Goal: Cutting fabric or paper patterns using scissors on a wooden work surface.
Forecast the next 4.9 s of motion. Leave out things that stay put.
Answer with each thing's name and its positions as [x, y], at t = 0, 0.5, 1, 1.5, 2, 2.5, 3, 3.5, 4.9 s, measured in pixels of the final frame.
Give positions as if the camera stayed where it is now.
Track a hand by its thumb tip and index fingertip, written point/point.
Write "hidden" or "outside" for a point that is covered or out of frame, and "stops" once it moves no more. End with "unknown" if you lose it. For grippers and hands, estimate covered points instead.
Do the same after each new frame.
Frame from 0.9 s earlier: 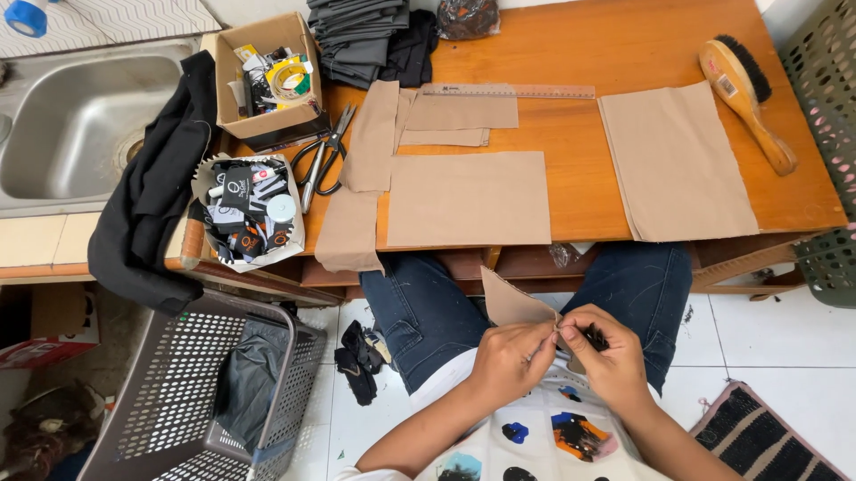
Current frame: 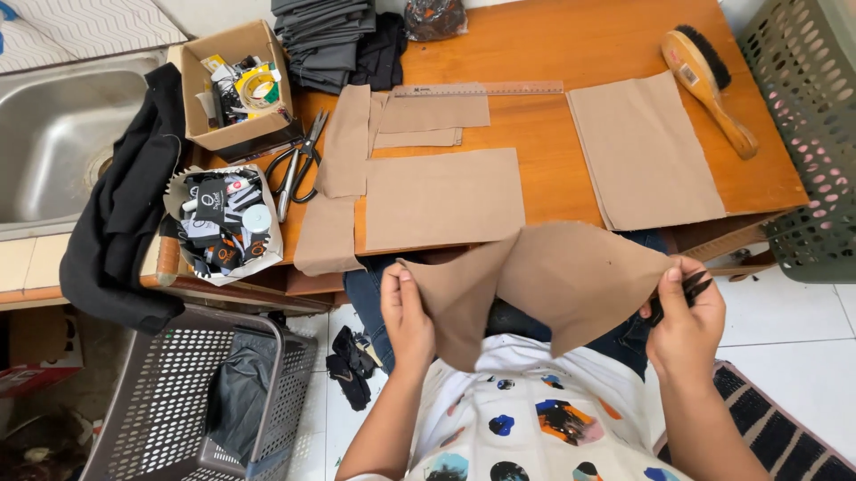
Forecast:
large tan fabric piece with center crease: [515, 287] [508, 294] [479, 228] [449, 84] [477, 188] [481, 201] stops
small black thread snips: [686, 290] [686, 282] [652, 194] [652, 9] [641, 191] [634, 238] [638, 249] [561, 286] [539, 284]
left hand: [402, 276]/[414, 280] [379, 260]/[389, 265] [377, 173]/[365, 193] outside [386, 264]/[409, 243] [407, 277]/[391, 257] [403, 282]/[390, 267] [449, 289]/[453, 284] [504, 272]/[507, 271]
right hand: [674, 268]/[666, 270] [667, 263]/[665, 266] [631, 186]/[623, 183] outside [624, 181]/[620, 196] [599, 233]/[615, 221] [605, 237]/[620, 233] [544, 273]/[539, 272] [513, 272]/[514, 279]

